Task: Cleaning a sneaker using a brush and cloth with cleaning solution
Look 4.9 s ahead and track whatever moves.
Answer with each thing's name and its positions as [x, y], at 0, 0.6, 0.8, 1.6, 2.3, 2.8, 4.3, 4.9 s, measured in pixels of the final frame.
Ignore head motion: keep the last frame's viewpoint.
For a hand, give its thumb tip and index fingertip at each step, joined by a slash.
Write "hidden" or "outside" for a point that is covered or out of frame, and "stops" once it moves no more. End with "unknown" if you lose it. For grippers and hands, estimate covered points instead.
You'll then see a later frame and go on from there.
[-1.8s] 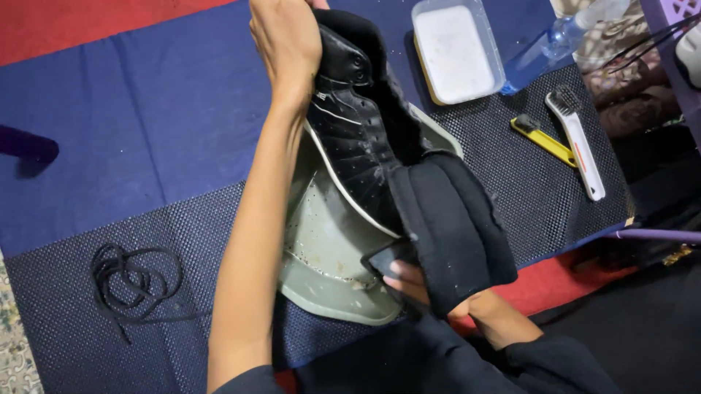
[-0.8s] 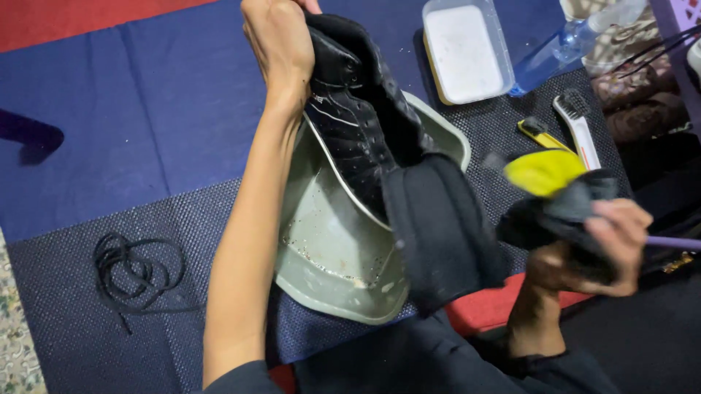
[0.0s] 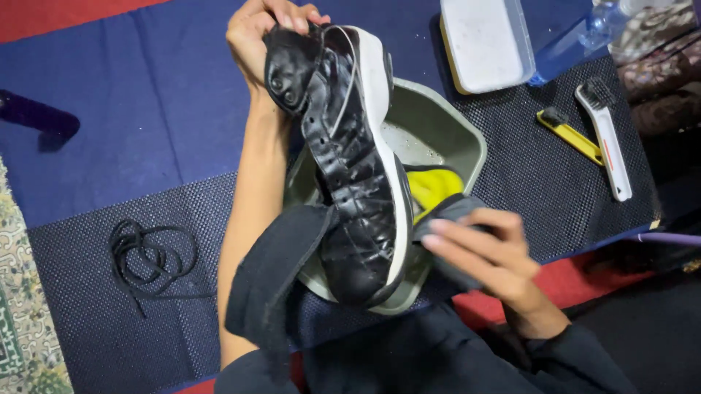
black and white high-top sneaker: [348, 162] [358, 159] [357, 159] [364, 168] [354, 178] [332, 212] [358, 233] [372, 124]
gray and yellow cloth: [447, 219] [404, 306] [447, 233] [463, 209] [425, 204] [577, 183] [589, 153] [532, 175]
left hand: [283, 27]/[288, 26] [288, 22]/[298, 23] [287, 24]/[297, 25] [307, 34]/[320, 34] [309, 56]/[317, 53] [283, 110]/[294, 103] [334, 159]/[369, 155] [360, 32]/[372, 8]
right hand: [450, 258]/[437, 242] [410, 356]/[381, 340] [453, 276]/[431, 257] [457, 267]/[442, 221] [423, 242]/[406, 232] [594, 153]/[620, 147] [588, 164]/[615, 114] [454, 226]/[415, 214]

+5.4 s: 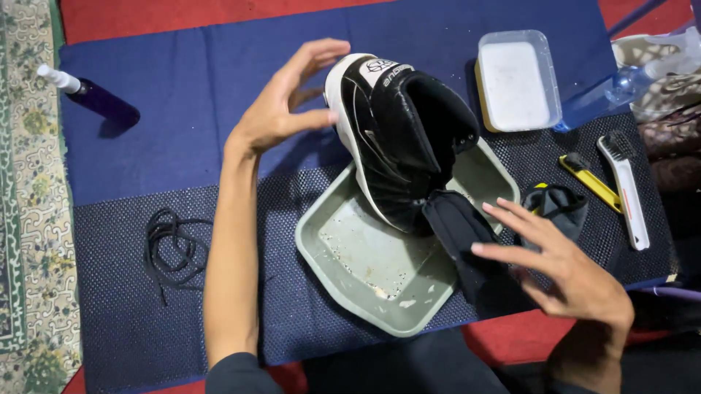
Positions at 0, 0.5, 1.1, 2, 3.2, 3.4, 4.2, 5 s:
black and white high-top sneaker: [405, 148] [403, 163] [436, 206] [391, 212] [392, 237] [379, 228] [374, 259] [358, 202]
gray and yellow cloth: [556, 211] [556, 211] [556, 211] [548, 235] [460, 287] stops
white-handled brush: [627, 192] [627, 192] [627, 192] [627, 192] [651, 169] [440, 185] [365, 148] [346, 197]
left hand: [342, 117]/[348, 48] [351, 168]/[343, 81] [400, 269]/[358, 192] [359, 264]/[304, 192] [362, 280]/[321, 216] [363, 285]/[322, 215] [355, 265]/[320, 207] [338, 247]/[309, 199]
right hand: [521, 266]/[477, 244] [469, 292]/[464, 209] [485, 214]/[484, 166] [556, 249]/[546, 204] [592, 159]/[621, 171] [453, 185]/[395, 203] [372, 240]/[344, 228] [313, 281]/[310, 259]

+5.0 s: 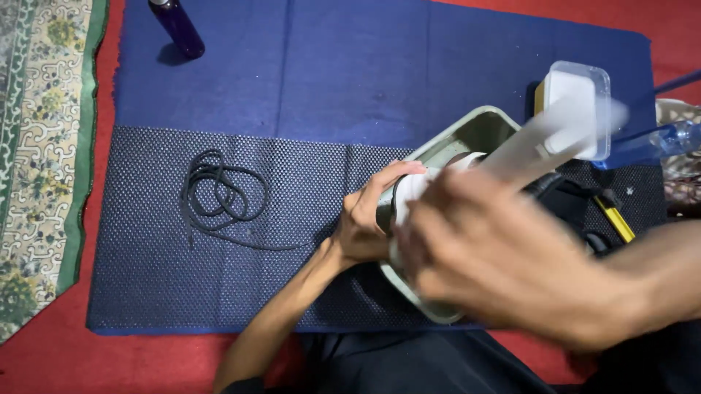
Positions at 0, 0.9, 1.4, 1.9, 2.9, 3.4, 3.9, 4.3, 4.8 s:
black and white high-top sneaker: [460, 181] [410, 196] [467, 229] [484, 215] [449, 203] [457, 214] [485, 190] [463, 198] [448, 197]
gray and yellow cloth: [593, 274] [593, 274] [593, 274] [593, 274] [648, 255] outside [453, 201] [415, 248] [386, 214]
white-handled brush: [509, 164] [499, 124] [516, 97] [682, 219] [646, 241] stops
left hand: [423, 222]/[409, 168] [423, 223]/[405, 165] [431, 252]/[406, 166] [443, 244]/[412, 164] [426, 249]/[402, 163] [437, 258]/[412, 173] [403, 213]/[379, 155] [402, 198]/[373, 144] [386, 189]/[367, 127]
right hand: [423, 245]/[416, 223] [454, 205]/[462, 213] [434, 185]/[433, 166] outside/[677, 184] [576, 248]/[607, 237] outside [410, 222]/[411, 192] [403, 281]/[400, 249] [370, 256]/[367, 222]

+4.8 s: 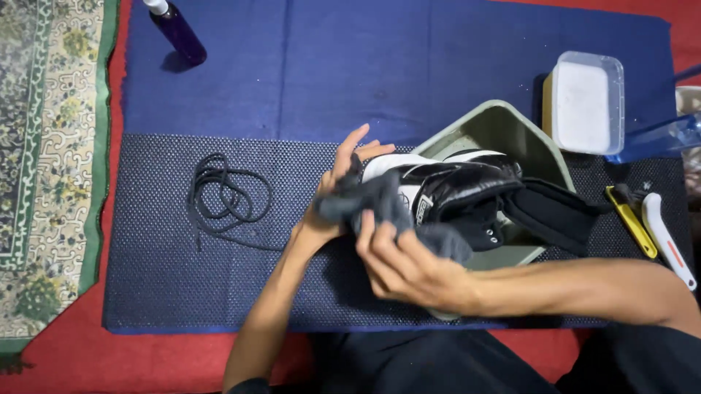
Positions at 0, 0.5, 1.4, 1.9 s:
black and white high-top sneaker: [455, 197] [481, 191] [468, 194] [468, 194]
gray and yellow cloth: [389, 217] [392, 178] [471, 306] [628, 294]
left hand: [388, 192]/[367, 129] [303, 194]/[300, 163] [383, 209]/[403, 168] [376, 237]/[409, 203]
right hand: [372, 259]/[368, 226] [384, 224]/[365, 194] [473, 321]/[458, 275] [615, 303]/[567, 277]

